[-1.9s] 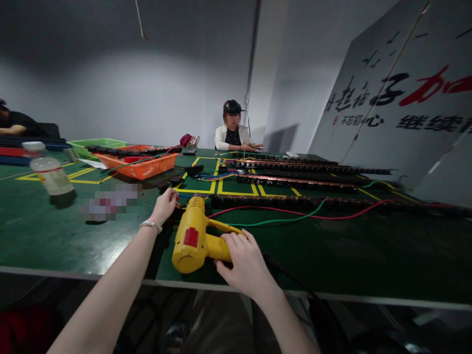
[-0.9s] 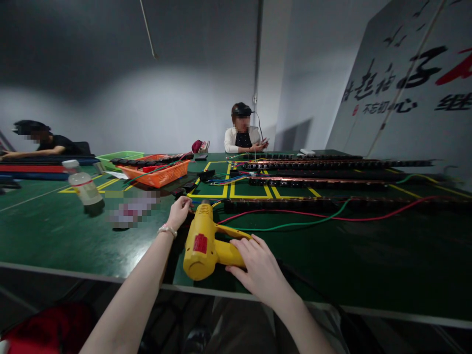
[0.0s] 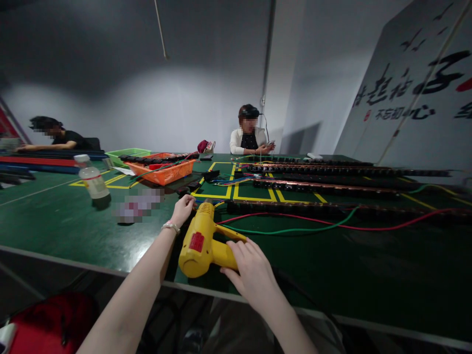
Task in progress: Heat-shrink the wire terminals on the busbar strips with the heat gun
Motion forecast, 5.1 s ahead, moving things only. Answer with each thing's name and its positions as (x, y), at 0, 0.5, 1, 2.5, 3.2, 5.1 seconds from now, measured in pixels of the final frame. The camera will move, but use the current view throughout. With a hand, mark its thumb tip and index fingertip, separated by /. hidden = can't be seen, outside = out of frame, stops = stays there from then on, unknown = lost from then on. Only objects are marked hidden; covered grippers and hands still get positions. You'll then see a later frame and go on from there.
yellow heat gun: (203, 245) (188, 243) (201, 245) (184, 243) (211, 245) (200, 244)
right hand: (223, 268)/(225, 245) (207, 268)/(214, 245) (224, 270)/(228, 244) (208, 269)/(213, 244) (237, 270)/(237, 246) unknown

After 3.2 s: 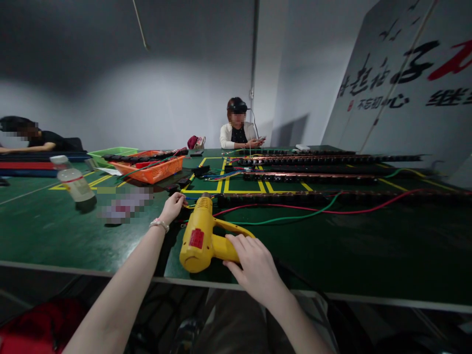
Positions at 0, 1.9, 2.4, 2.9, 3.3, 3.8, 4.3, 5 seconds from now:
yellow heat gun: (203, 239) (192, 240) (192, 240) (187, 238) (200, 237) (214, 236) (196, 237) (194, 237)
black busbar strip with long red and green wires: (333, 198) hidden (316, 198) stops

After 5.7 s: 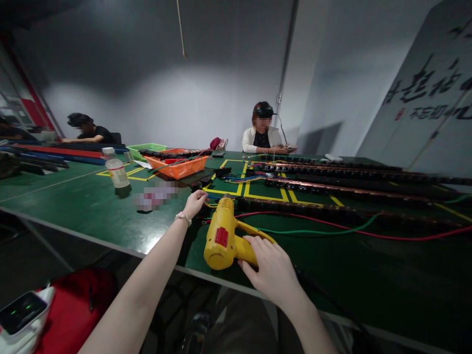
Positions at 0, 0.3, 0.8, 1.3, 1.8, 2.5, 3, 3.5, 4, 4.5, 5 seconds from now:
yellow heat gun: (226, 237) (223, 238) (204, 235) (198, 234) (215, 238) (218, 239) (203, 237) (194, 235) (212, 238) (229, 239) (220, 238)
black busbar strip with long red and green wires: (354, 213) (356, 216) (359, 217) (363, 216) (365, 217) (364, 217) (364, 217) (359, 216) (354, 216) stops
right hand: (243, 259)/(244, 240) (242, 259)/(241, 240) (218, 255)/(224, 237) (215, 255)/(221, 237) (233, 258)/(238, 240) (239, 262)/(243, 242) (219, 257)/(226, 239) (210, 258)/(219, 239) (227, 258)/(232, 239) (245, 262)/(248, 243) (234, 260)/(239, 241)

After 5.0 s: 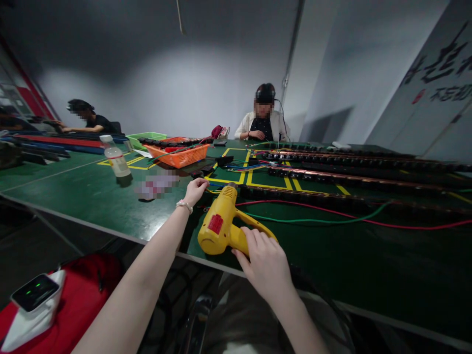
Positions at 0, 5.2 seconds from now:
yellow heat gun: (223, 226) (247, 217)
black busbar strip with long red and green wires: (361, 204) (355, 188)

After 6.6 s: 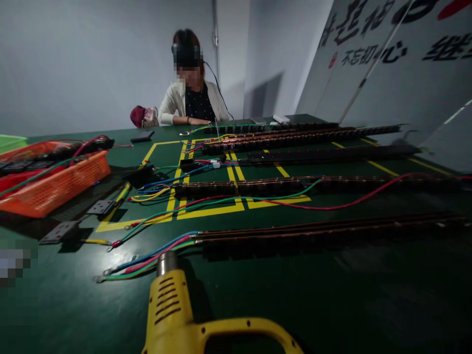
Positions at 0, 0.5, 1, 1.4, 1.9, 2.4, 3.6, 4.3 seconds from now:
yellow heat gun: (177, 329) (177, 329) (177, 329) outside outside outside outside outside
black and copper busbar strip with short blue, red and green wires: (324, 236) (324, 236) (324, 236) (340, 236) (341, 237) (340, 239) (329, 236) (326, 234)

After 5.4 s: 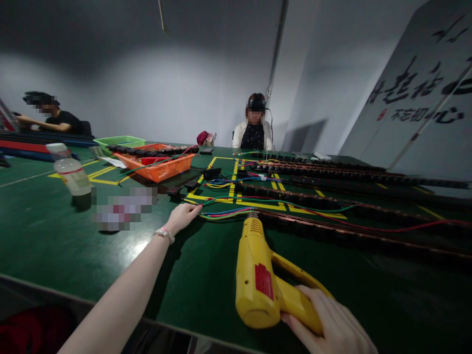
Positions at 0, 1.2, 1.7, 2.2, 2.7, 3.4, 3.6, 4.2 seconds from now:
yellow heat gun: (262, 278) (194, 277) (218, 276) (256, 269) (260, 270) (223, 272) (208, 277) (201, 278)
black and copper busbar strip with short blue, red and green wires: (355, 234) (362, 235) (367, 240) (364, 239) (363, 238) (338, 230) (337, 230) (345, 233)
right hand: (288, 314)/(299, 291) (216, 311)/(225, 276) (245, 311)/(250, 275) (287, 303)/(289, 275) (291, 296)/(291, 278) (248, 308)/(257, 283) (233, 311)/(242, 282) (233, 312)/(233, 277)

